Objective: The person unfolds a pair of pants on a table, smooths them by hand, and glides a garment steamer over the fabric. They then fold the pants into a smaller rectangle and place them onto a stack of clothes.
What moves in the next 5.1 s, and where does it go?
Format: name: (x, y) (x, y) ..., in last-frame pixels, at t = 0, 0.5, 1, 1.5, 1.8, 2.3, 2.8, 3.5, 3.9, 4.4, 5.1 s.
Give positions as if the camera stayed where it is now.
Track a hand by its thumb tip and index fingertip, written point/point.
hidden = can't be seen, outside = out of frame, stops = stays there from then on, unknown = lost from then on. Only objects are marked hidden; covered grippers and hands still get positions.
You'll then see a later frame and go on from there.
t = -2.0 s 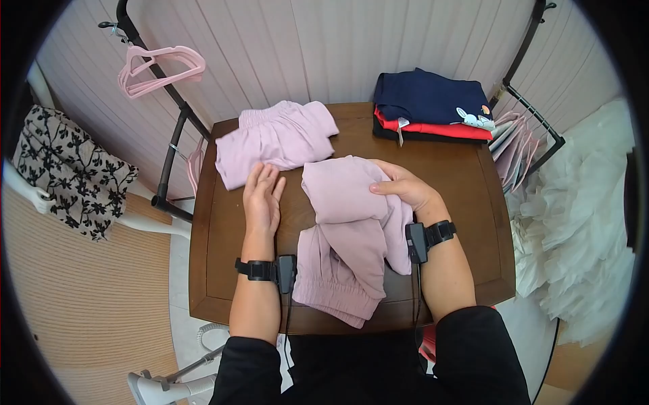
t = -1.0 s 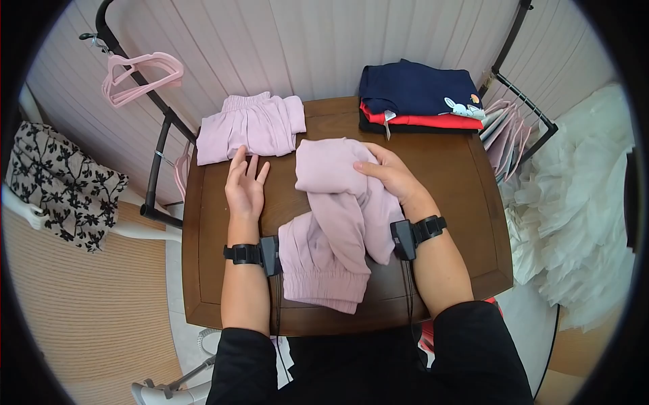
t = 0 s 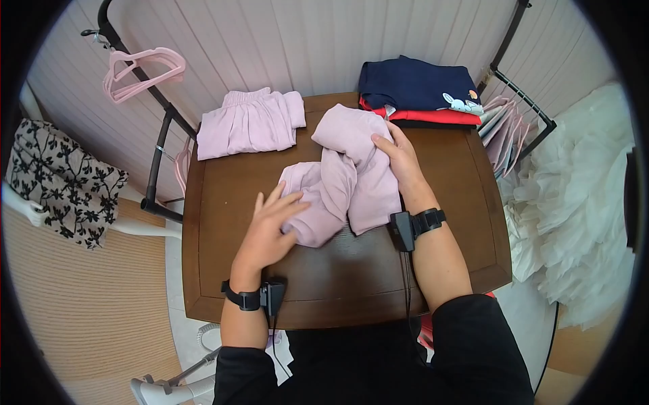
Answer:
pink pants: (342, 180) (309, 194) (303, 194) (299, 197) (302, 206) (311, 212) (307, 213) (325, 207) (318, 213) (310, 221) (301, 228)
left hand: (291, 233)/(308, 203) (215, 200)/(223, 200) (231, 198)/(220, 172) (231, 197)/(229, 175) (234, 195)/(230, 176) (242, 209)/(245, 186) (240, 204)/(244, 183) (241, 205)/(244, 184) (229, 219)/(231, 197) (257, 205)/(262, 194) (240, 207)/(235, 193)
right hand: (373, 135)/(374, 122) (363, 154)/(361, 135) (362, 154)/(360, 136) (362, 154)/(362, 136) (363, 176)/(366, 154) (393, 182)/(398, 159) (349, 225)/(350, 189) (471, 167)/(475, 156) (407, 203)/(407, 176) (382, 217)/(380, 195) (382, 216)/(377, 198)

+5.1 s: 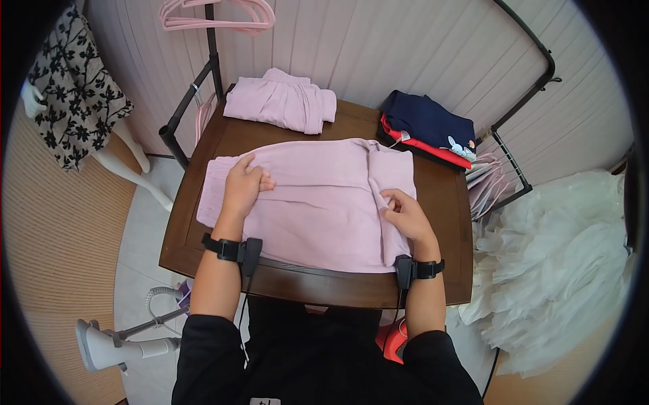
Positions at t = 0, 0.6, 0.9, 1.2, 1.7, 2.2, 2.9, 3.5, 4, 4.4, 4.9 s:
pink pants: (309, 205) (295, 217) (294, 225) (295, 227) (311, 236) (323, 237) (331, 238) (334, 234) (343, 231) (326, 231) (326, 231)
left hand: (258, 169)/(254, 156) (194, 189)/(198, 180) (192, 186)/(198, 182) (190, 188)/(195, 183) (188, 191)/(194, 183) (184, 192)/(189, 187) (185, 192)/(190, 187) (226, 190)/(227, 172) (304, 157)/(307, 159) (294, 144)/(294, 128) (292, 143)/(297, 134)
right hand: (382, 214)/(380, 198) (410, 209)/(409, 194) (441, 235)/(443, 223) (383, 250)/(392, 225) (460, 268)/(468, 258) (472, 253)/(479, 239) (478, 256)/(485, 244) (468, 241)/(476, 227) (487, 218)/(489, 212) (488, 202)/(489, 198) (465, 197)/(468, 191)

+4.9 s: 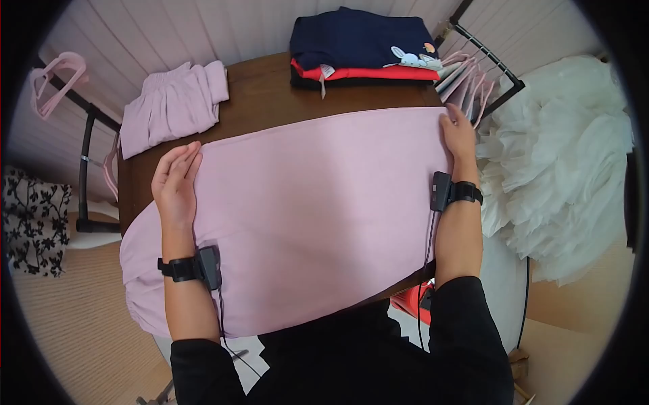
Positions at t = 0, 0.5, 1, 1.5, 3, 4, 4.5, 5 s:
white garment steamer head: outside outside outside outside outside (124, 376) (196, 298) (231, 265)
left hand: (181, 161)/(184, 146) (193, 163)/(199, 156) (235, 187)/(238, 158) (230, 186)/(231, 158) (161, 362)/(150, 364) outside/(136, 392) (209, 353)/(186, 305) (231, 299)/(211, 237)
right hand: (443, 117)/(445, 108) (430, 117)/(433, 101) (427, 116)/(432, 99) (427, 117)/(432, 102) (430, 117)/(433, 102) (433, 120)/(437, 105) (441, 123)/(448, 111) (441, 125)/(448, 112)

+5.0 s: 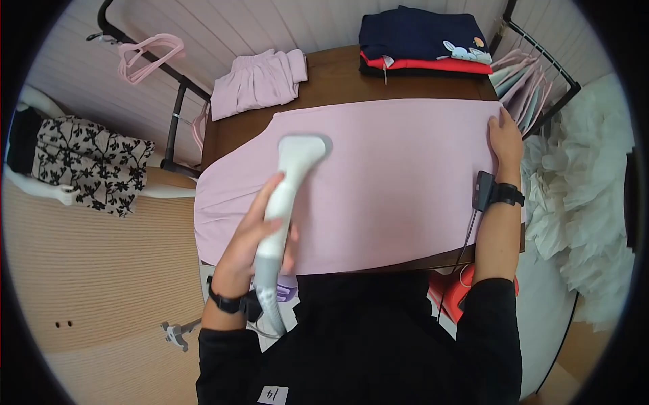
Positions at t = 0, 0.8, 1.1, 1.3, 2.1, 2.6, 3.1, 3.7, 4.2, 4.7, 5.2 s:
white garment steamer head: (286, 190) (355, 170) (359, 246) (359, 239) (358, 211) (452, 139) (360, 245) (499, 229) (435, 168) (405, 188) (266, 193)
left hand: (278, 217)/(277, 174) (351, 194)/(344, 144) (319, 315)/(331, 260) (325, 310)/(332, 250) (344, 272)/(353, 230) (248, 228)/(226, 208) (246, 225)/(227, 206) unknown
right hand: (494, 118)/(503, 107) (494, 118)/(504, 108) (494, 118)/(503, 108) (494, 118)/(502, 108) (373, 226)/(366, 204) (450, 143)/(451, 117) (373, 254)/(367, 239) (499, 226)/(508, 209) (440, 167)/(435, 145) (414, 183)/(406, 161) (285, 187)/(269, 173)

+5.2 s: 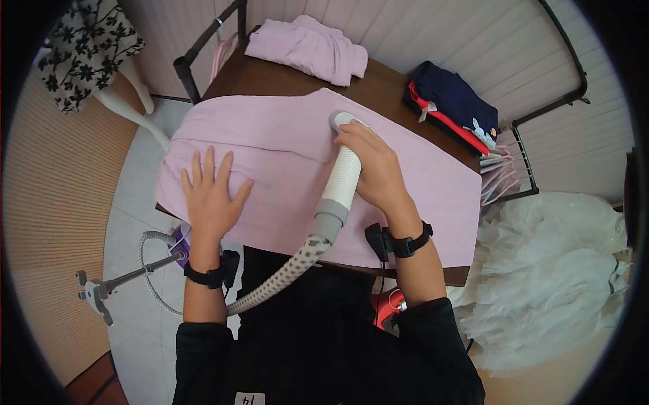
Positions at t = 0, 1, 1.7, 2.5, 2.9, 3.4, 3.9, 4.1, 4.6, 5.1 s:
pink pants: (312, 182) (312, 182) (312, 182) (312, 182) (312, 182) (312, 182) (312, 182) (327, 186) (328, 197) (326, 196)
white garment steamer head: (347, 162) (233, 253) (78, 311) (104, 300) stops
left hand: (244, 183)/(228, 154) (231, 339)/(223, 291) (118, 301)/(118, 305) (176, 192)/(175, 181) (206, 139)/(199, 116) (194, 140)/(191, 115) (307, 84)/(299, 71) (316, 97)/(314, 85) (314, 101)/(316, 98) (318, 101)/(321, 100)
right hand: (342, 164)/(341, 143) (254, 293)/(237, 279) (471, 187)/(466, 183) (459, 193)/(470, 185) (461, 193)/(472, 185) (455, 192)/(468, 185) (463, 175)/(475, 171) (464, 177)/(476, 173) (466, 180)/(476, 174) (462, 181)/(468, 170)

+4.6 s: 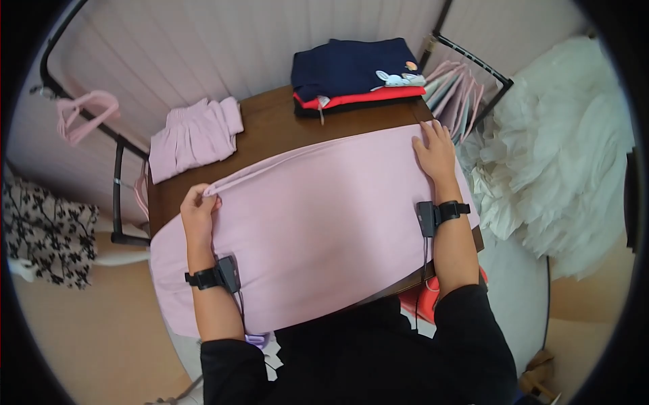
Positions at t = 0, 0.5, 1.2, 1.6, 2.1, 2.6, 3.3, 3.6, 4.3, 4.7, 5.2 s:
pink pants: (316, 228) (315, 227) (317, 226) (319, 227) (318, 233) (315, 234) (315, 234) (308, 228) (314, 226) (328, 229) (302, 233)
left hand: (213, 193)/(212, 188) (210, 196)/(212, 193) (211, 203)/(206, 200) (209, 203)/(205, 199) (204, 217)/(203, 207) (219, 219)/(222, 205) (245, 227)/(241, 199) (236, 231)/(231, 202) (391, 179)/(388, 161) (383, 152)/(395, 154) (373, 140)/(391, 153)
right hand: (417, 139)/(424, 123) (411, 144)/(411, 128) (368, 152)/(355, 142) (457, 132)/(454, 129) (463, 140)/(462, 125) (399, 143)/(409, 123) (402, 142)/(412, 123) (432, 134)/(440, 125) (449, 142)/(452, 135) (452, 144)/(451, 147) (432, 143)/(442, 134)

